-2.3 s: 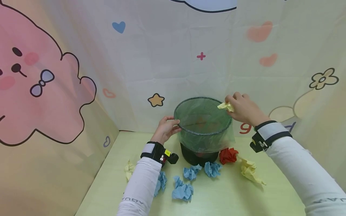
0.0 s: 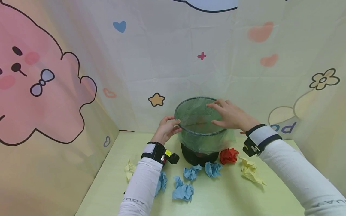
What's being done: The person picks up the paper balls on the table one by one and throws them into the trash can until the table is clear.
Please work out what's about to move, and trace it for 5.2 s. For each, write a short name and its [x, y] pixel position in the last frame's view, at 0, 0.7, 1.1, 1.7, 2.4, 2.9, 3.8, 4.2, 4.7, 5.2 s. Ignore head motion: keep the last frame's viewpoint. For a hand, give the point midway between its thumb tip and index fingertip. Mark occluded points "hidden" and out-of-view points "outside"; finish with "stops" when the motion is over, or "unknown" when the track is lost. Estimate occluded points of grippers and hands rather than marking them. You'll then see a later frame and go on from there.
yellow paper ball: [250, 170] [250, 170] [250, 170] [250, 170] [250, 170] [250, 170] [244, 175] [242, 178] stops
right hand: [210, 113] [217, 113] [228, 116] [237, 129] [238, 146] [237, 159] [237, 170] stops

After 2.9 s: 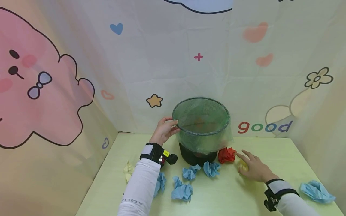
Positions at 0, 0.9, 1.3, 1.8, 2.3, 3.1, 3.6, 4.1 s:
yellow paper ball: [244, 166] [241, 173] [240, 177] [240, 177] [240, 176] [242, 156] [242, 145] [242, 135]
right hand: [235, 158] [235, 169] [236, 172] [236, 174] [236, 172] [239, 152] [239, 143] [239, 133]

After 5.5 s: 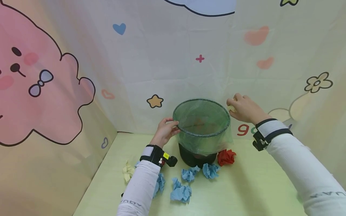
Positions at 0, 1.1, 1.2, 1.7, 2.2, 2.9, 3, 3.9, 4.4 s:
yellow paper ball: [232, 108] [209, 107] [208, 107] [206, 109] [204, 110] hidden hidden hidden hidden
right hand: [228, 109] [207, 107] [206, 108] [203, 110] [201, 112] [203, 114] [204, 113] [228, 110] [233, 118]

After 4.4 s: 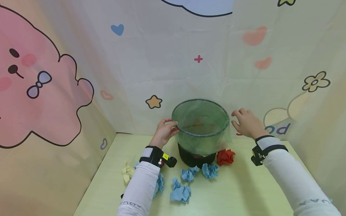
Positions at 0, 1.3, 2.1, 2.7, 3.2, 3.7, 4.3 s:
red paper ball: [225, 157] [225, 157] [222, 164] [223, 169] [222, 170] [222, 171] [227, 162]
right hand: [231, 118] [223, 145] [219, 158] [219, 164] [219, 167] [221, 168] [226, 160]

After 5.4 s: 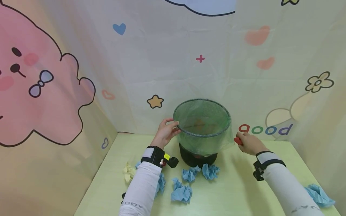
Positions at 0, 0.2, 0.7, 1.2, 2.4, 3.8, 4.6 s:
red paper ball: [238, 141] [238, 136] [240, 123] [238, 114] [216, 111] [208, 118] [204, 132]
right hand: [237, 140] [237, 135] [238, 124] [237, 114] [214, 112] [204, 116] [206, 118]

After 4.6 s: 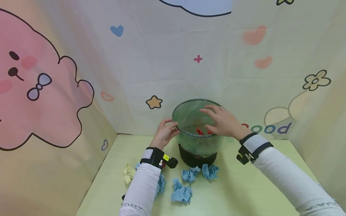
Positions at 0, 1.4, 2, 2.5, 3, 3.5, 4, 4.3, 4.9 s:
blue paper ball: hidden [316, 193] [316, 193] [316, 193] [316, 193] [316, 193] [304, 193] [300, 194] [298, 189]
right hand: [204, 118] [239, 130] [260, 143] [279, 151] [296, 167] [292, 179] [292, 184] [291, 188] [290, 184]

